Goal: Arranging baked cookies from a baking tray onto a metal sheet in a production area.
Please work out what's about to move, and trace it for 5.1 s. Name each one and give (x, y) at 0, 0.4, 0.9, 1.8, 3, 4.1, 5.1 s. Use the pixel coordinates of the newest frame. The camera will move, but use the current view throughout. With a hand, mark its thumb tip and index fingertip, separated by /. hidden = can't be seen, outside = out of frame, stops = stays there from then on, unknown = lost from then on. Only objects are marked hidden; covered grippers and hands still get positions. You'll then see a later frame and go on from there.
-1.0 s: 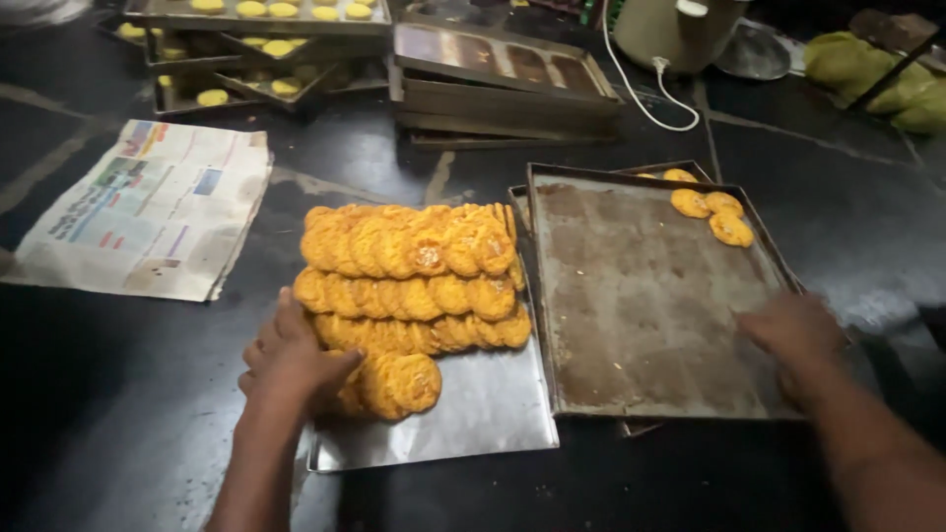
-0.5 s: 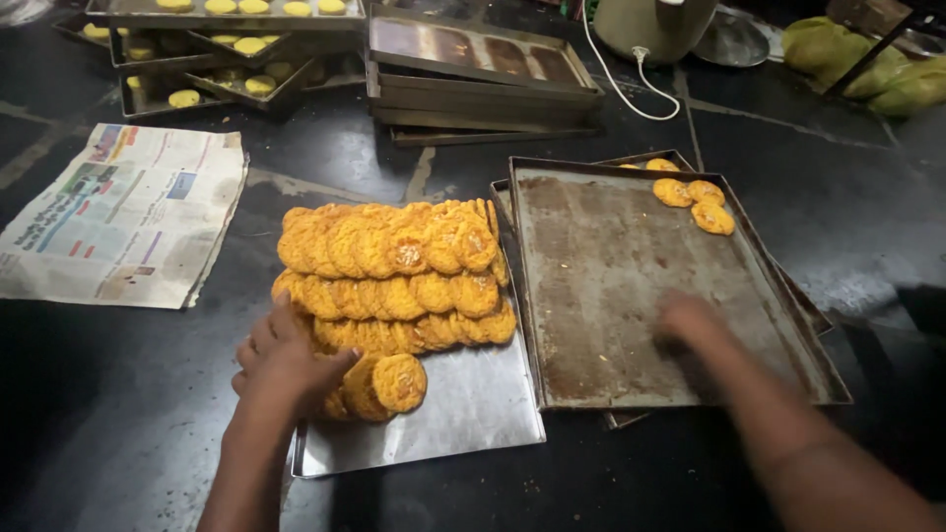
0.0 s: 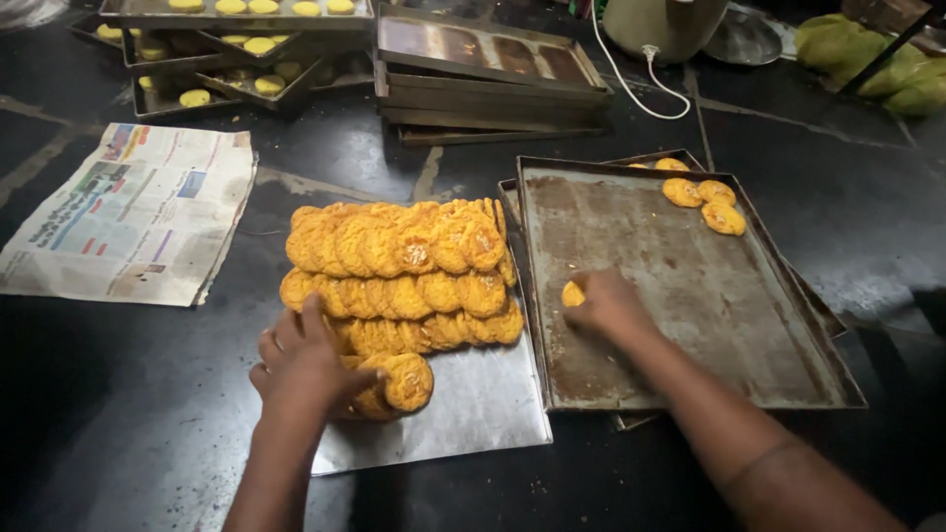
small stack of baked cookies: (575, 296) (488, 273) (429, 367) (417, 378) stops
bunch of three baked cookies: (708, 202) (708, 202) (708, 202) (708, 202) (700, 183) (617, 270) (594, 286)
worn square baking tray: (668, 285) (668, 285) (668, 285) (668, 285) (668, 285) (656, 301) (654, 298)
left hand: (383, 373)/(307, 294) (356, 371)/(356, 350) (383, 370)/(378, 345) (379, 370)/(376, 346) (418, 387)/(401, 315) (412, 394)/(406, 340) (414, 394)/(398, 339)
right hand: (567, 312)/(573, 287) (474, 295)/(489, 240) (419, 397)/(431, 329) (421, 416)/(425, 367) (678, 206)/(709, 183) (599, 308)/(614, 266) (585, 321)/(596, 275)

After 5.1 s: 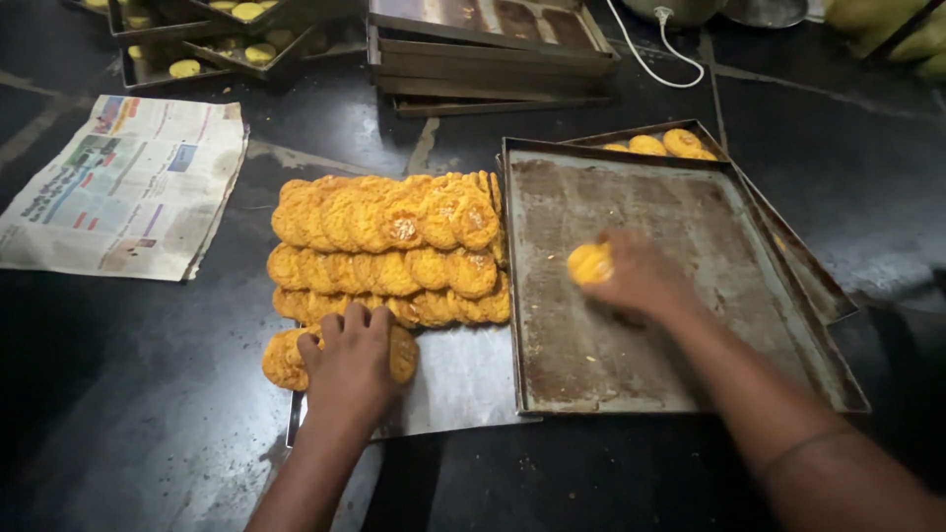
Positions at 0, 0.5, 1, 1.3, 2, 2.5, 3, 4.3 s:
bunch of three baked cookies: (591, 265) (629, 272) (645, 283) (637, 293) (420, 364) (421, 339) (419, 342) (461, 358)
left hand: (399, 371)/(384, 315) (389, 373)/(381, 320) (395, 368)/(380, 315) (382, 355)/(375, 319) (389, 359)/(368, 316) (383, 361)/(374, 318) (390, 354)/(378, 321) (456, 360)/(433, 334)
right hand: (582, 300)/(595, 253) (606, 256)/(625, 225) (619, 264)/(641, 245) (614, 318)/(645, 269) (398, 365)/(447, 331) (399, 349)/(455, 317) (398, 350)/(454, 326) (618, 288)/(630, 282)

